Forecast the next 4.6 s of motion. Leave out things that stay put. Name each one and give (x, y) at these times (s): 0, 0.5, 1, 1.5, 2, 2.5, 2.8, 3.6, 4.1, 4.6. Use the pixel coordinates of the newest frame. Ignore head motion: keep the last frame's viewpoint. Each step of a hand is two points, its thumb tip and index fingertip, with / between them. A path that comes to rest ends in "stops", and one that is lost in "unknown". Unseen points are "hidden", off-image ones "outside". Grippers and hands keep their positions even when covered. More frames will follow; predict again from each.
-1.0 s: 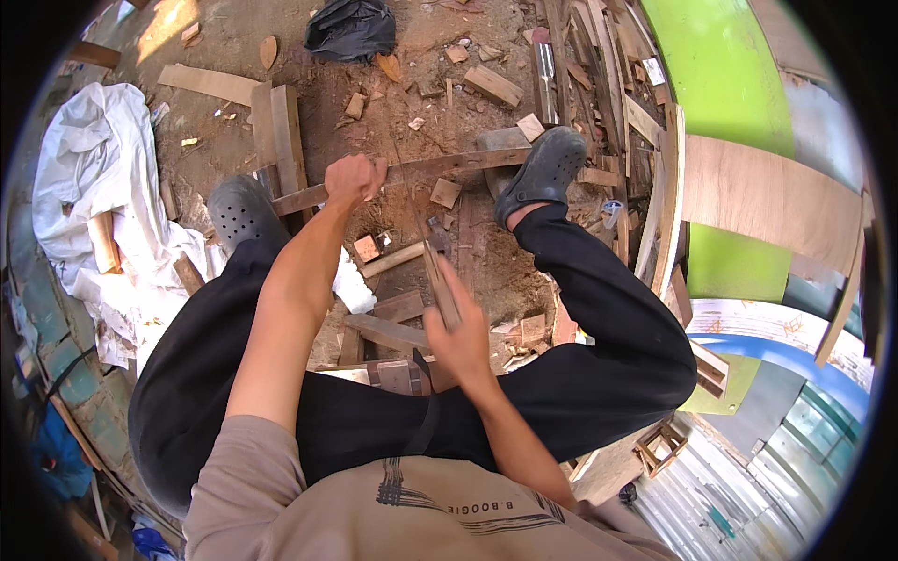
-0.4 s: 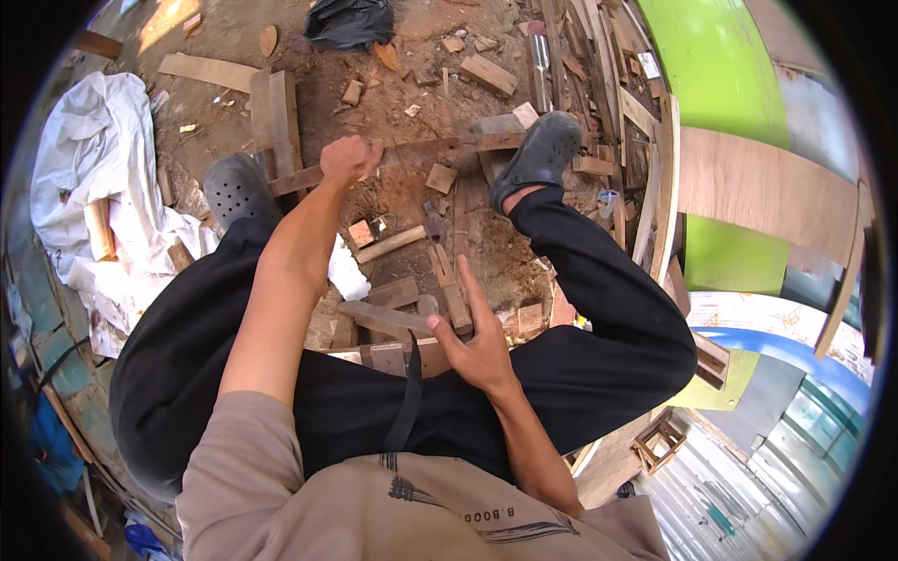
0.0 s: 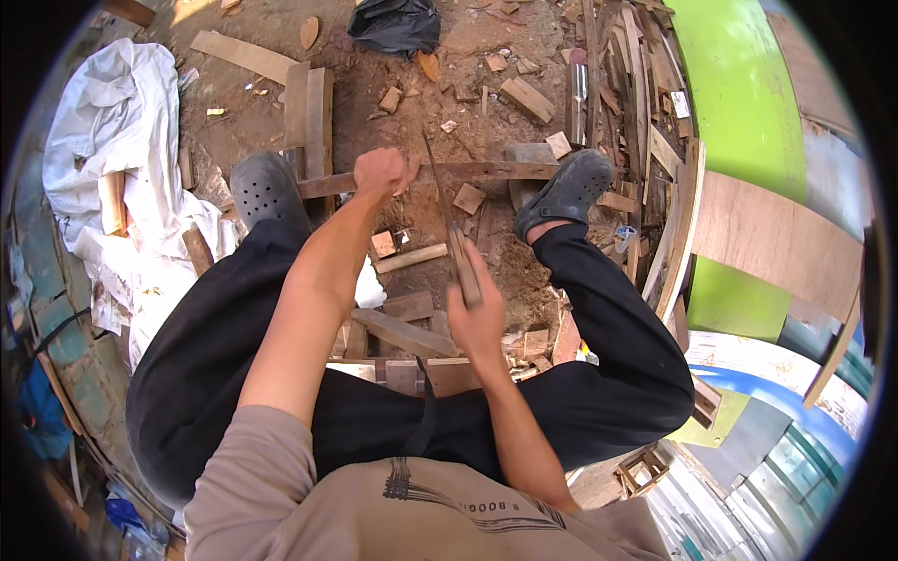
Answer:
hand saw with wooden handle: (450, 223) (447, 213) (449, 246) (461, 275) (458, 213) (457, 222) (459, 193) (454, 202) (458, 245) (466, 237)
left hand: (415, 157)/(395, 183) (417, 154)/(392, 168) (404, 156)/(378, 169) (401, 154)/(375, 168) (417, 159)/(389, 171) (417, 159)/(389, 170) (425, 159)/(398, 172) (416, 159)/(392, 173) (409, 156)/(389, 180) (413, 158)/(392, 168)
right hand: (460, 285)/(470, 242) (441, 270)/(453, 226) (450, 306)/(461, 259) (456, 336)/(475, 288) (454, 256)/(470, 214) (454, 277)/(466, 234) (460, 249)/(470, 209) (453, 261)/(465, 218) (468, 313)/(478, 265) (482, 300)/(489, 250)

